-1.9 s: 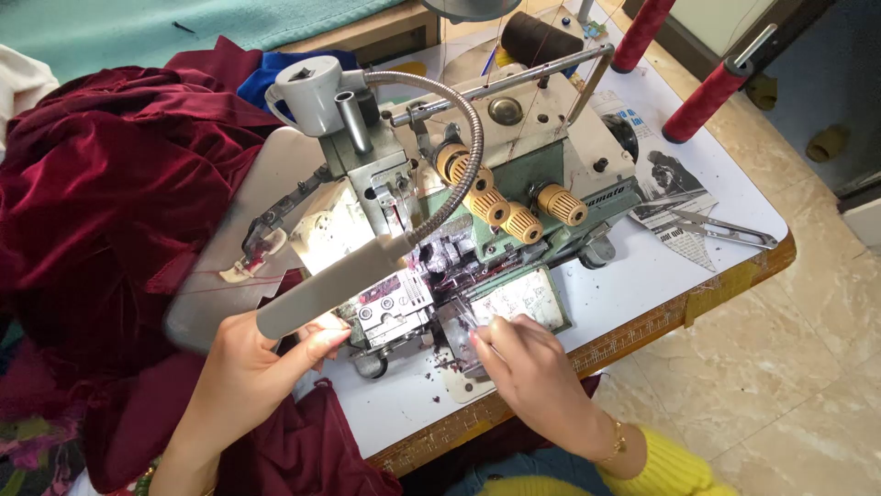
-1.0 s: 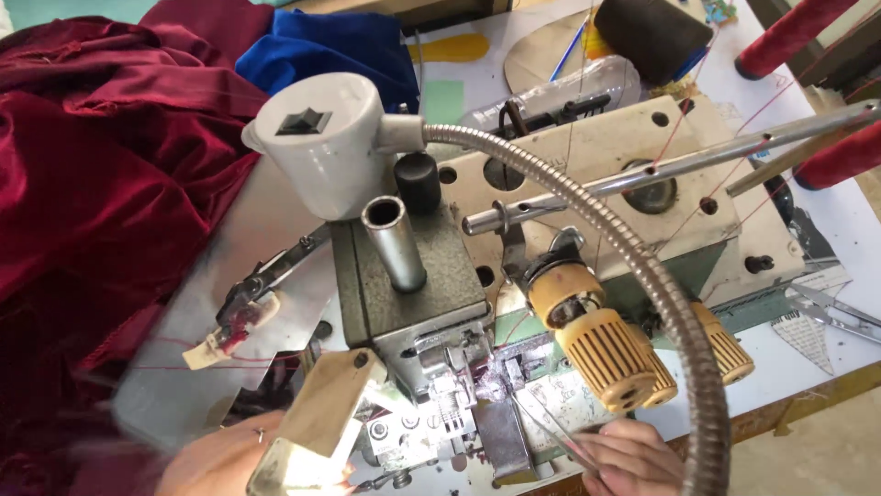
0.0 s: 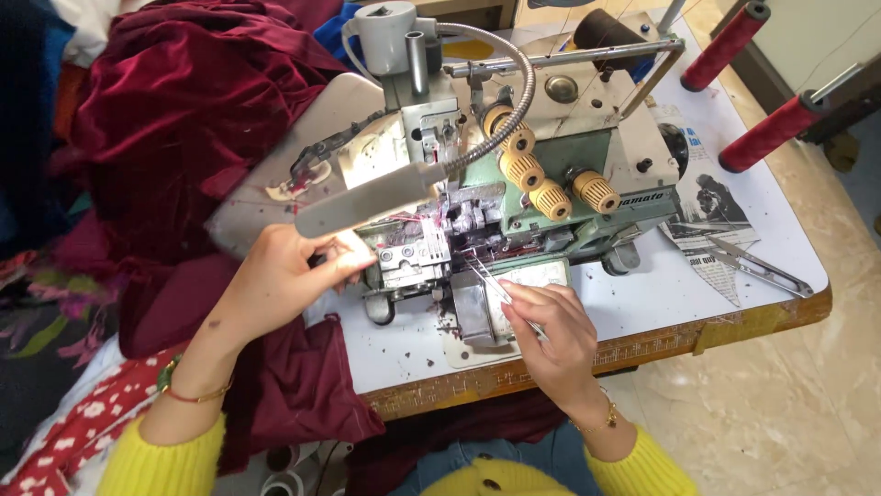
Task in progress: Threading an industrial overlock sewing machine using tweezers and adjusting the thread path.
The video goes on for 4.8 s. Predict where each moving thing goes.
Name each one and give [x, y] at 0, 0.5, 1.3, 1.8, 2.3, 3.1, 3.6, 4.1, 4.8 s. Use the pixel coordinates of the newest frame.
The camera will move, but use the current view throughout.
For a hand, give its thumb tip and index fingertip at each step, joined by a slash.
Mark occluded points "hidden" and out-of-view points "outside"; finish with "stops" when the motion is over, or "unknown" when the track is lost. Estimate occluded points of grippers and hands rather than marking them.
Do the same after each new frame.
metal tweezers: [507, 298] [499, 312] [501, 293] [502, 298] [500, 304] [485, 287] [490, 303] [537, 280] [528, 307]
red thread strands: [388, 230] [384, 274] [380, 246] [371, 245] [375, 261] [381, 286] [384, 275] [380, 279] [383, 284]
left hand: [366, 261]/[346, 281] [380, 297]/[381, 300] [361, 263]/[362, 270] [355, 258]/[348, 278] [359, 333]/[337, 293] [374, 302]/[373, 304] [366, 291]/[364, 296] [360, 288]/[357, 291] [367, 299]/[364, 303]
right hand: [502, 304]/[510, 307] [493, 313]/[496, 317] [503, 302]/[503, 307] [503, 311]/[505, 309] [505, 321]/[508, 311] [488, 310]/[495, 305] [486, 318]/[495, 323] [527, 278]/[540, 292] [534, 312]/[539, 324]

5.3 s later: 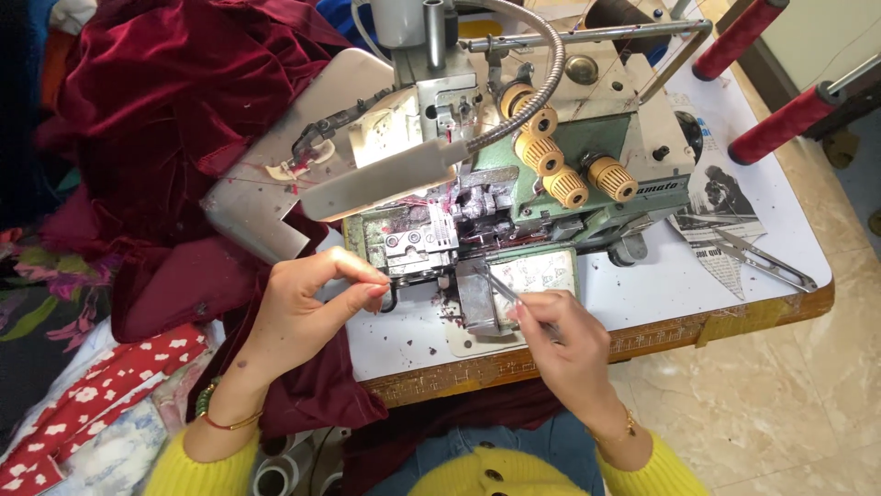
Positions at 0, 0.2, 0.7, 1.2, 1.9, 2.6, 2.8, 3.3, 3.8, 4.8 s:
metal tweezers: [518, 302] [518, 346] [559, 358] hidden hidden [689, 343] [767, 217] hidden hidden hidden
red thread strands: [392, 273] [391, 274] [399, 287] [381, 267] [370, 262] [280, 221] [326, 214] [371, 210] stops
black machine handwheel: [690, 135] [690, 135] [690, 135] [690, 135] [690, 135] [690, 135] [690, 135] [707, 140] [715, 134] hidden
left hand: [380, 286]/[379, 293] [378, 286]/[376, 292] [387, 306]/[385, 302] [351, 286]/[356, 286] [345, 270]/[352, 274] [201, 188]/[204, 206] [302, 195]/[293, 209] [367, 230]/[332, 239] [359, 231]/[330, 239] [359, 232]/[327, 239]
right hand: [525, 312]/[523, 317] [517, 337]/[517, 351] [539, 358]/[541, 331] [505, 399]/[502, 392] [530, 430]/[531, 418] [703, 304]/[685, 322] [777, 164]/[766, 176] [706, 111]/[693, 130] [727, 109]/[700, 134] [741, 123]/[721, 139]

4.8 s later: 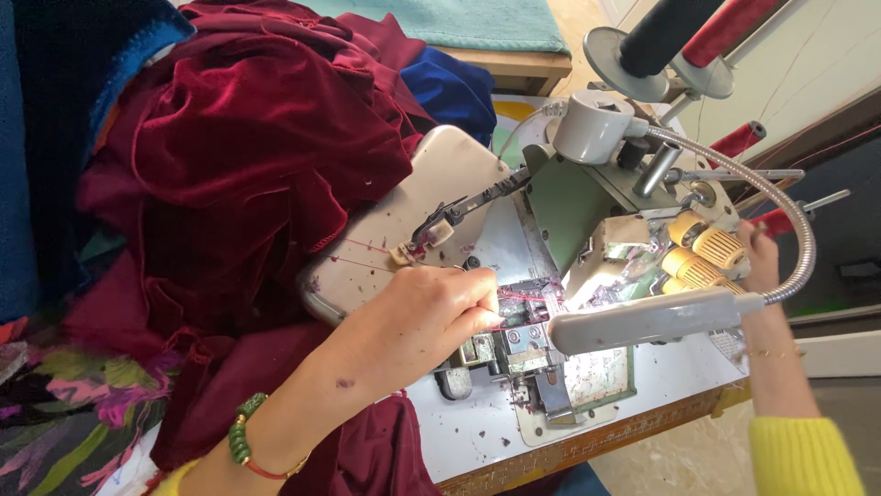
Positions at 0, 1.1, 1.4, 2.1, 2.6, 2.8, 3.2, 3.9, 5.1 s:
metal tweezers: hidden hidden hidden hidden [836, 420] [707, 398] [700, 402] [654, 367] [665, 365]
left hand: [497, 318]/[464, 326] [486, 308]/[464, 324] [494, 308]/[464, 318] [487, 319]/[455, 327] [454, 318]/[470, 326] [467, 311]/[472, 323] [446, 304]/[457, 319] [453, 309]/[472, 316] [453, 306]/[469, 316]
right hand: [738, 219]/[719, 230] [735, 254]/[727, 244] [732, 250]/[735, 234] [768, 270]/[802, 242] [788, 421]/[784, 411] [681, 383]/[716, 401] [675, 405]/[672, 402] [639, 362]/[656, 365] [629, 354]/[674, 378]

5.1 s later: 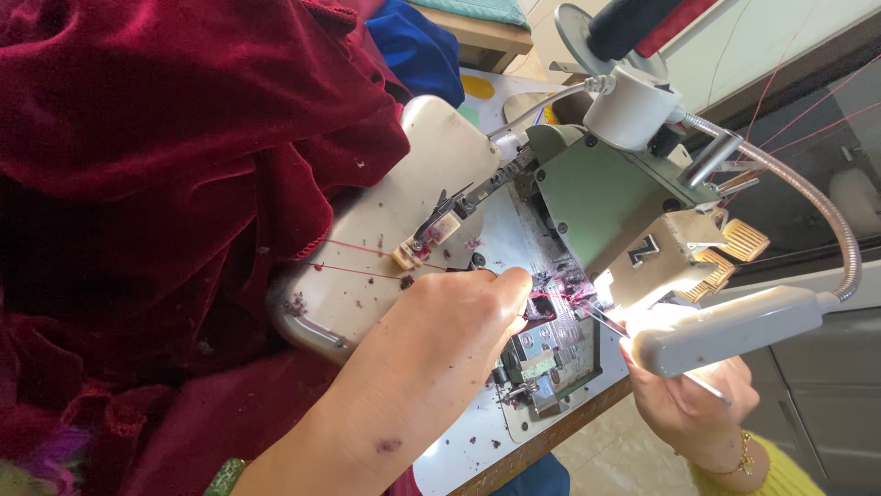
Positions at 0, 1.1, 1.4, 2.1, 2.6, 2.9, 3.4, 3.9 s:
metal tweezers: [658, 353] [707, 381] [684, 401] [743, 325] hidden hidden hidden hidden
red thread strands: [549, 295] [542, 296] [546, 304] [531, 299] [542, 299] stops
left hand: [467, 316]/[494, 328] [513, 331]/[491, 328] [511, 317]/[490, 334] [503, 312]/[484, 333] stops
right hand: [623, 344]/[666, 364] [660, 371]/[675, 371] [646, 375]/[646, 370] [760, 311]/[736, 307] [657, 201]/[651, 215] [664, 207]/[658, 219] [672, 206]/[667, 231] [683, 204]/[676, 242]

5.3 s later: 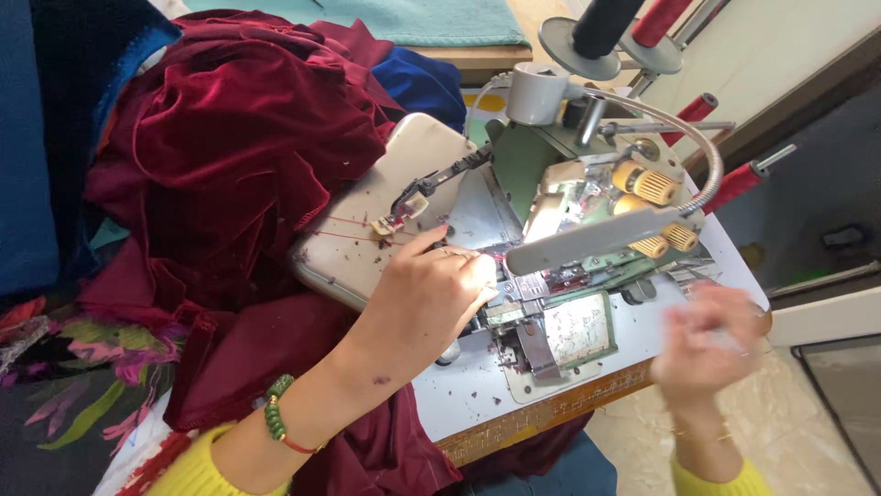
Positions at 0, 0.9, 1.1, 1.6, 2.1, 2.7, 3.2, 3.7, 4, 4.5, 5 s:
metal tweezers: [716, 335] [573, 310] [585, 307] [639, 311] [624, 339] [608, 338] [673, 348] [588, 370] [599, 381] [604, 356] [613, 367]
red thread strands: [498, 262] [505, 288] [526, 293] [487, 260] [488, 267] [490, 272] [484, 274] [482, 275] [491, 273] [504, 271] [499, 268]
left hand: [488, 293]/[472, 291] [507, 300]/[483, 302] [513, 297]/[487, 295] [481, 268]/[479, 289] [486, 278]/[489, 286] [480, 272]/[479, 289] [474, 271]/[472, 287] [470, 273]/[467, 289] [473, 278]/[464, 282] [482, 283]/[464, 273] [476, 281]/[466, 271]
right hand: [680, 308]/[685, 305] [523, 301]/[527, 296] [543, 291]/[552, 295] [633, 303]/[601, 286] [598, 338]/[608, 328] [583, 333]/[589, 326] [639, 331]/[646, 329] [569, 360]/[578, 354] [577, 365]/[593, 369] [584, 345]/[598, 349] [594, 357]/[600, 367]

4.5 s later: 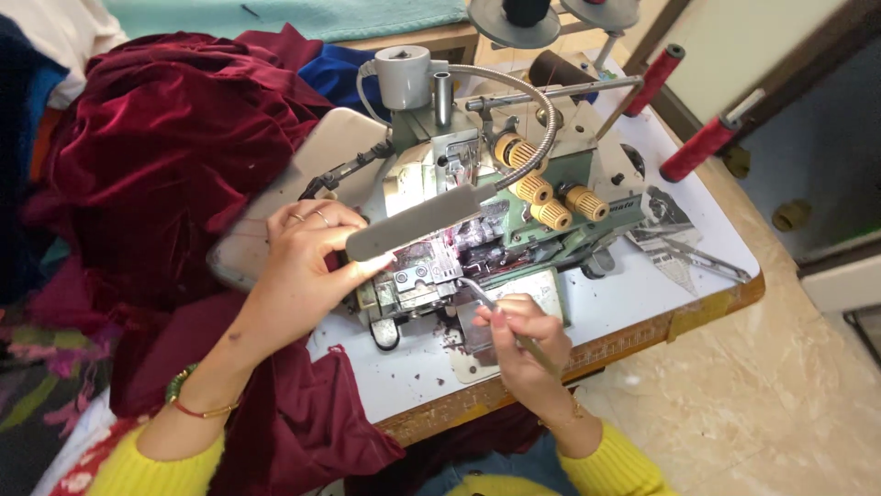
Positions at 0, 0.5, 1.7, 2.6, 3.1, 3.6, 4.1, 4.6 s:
metal tweezers: [512, 328] [519, 338] [524, 341] [508, 338] [498, 327] [510, 340] [509, 346] [499, 329]
left hand: [387, 264]/[369, 256] [379, 263]/[370, 254] [392, 271]/[379, 257] [390, 263]/[379, 248] [395, 266]/[383, 251] [390, 262]/[386, 264] [389, 262]/[381, 259] [388, 262]/[376, 250]
right hand: [493, 318]/[505, 321] [499, 330]/[505, 339] [504, 332]/[511, 338] [491, 328]/[499, 333] [478, 325]/[480, 328] [498, 338]/[504, 338] [496, 347]/[502, 347] [474, 328]/[480, 329]

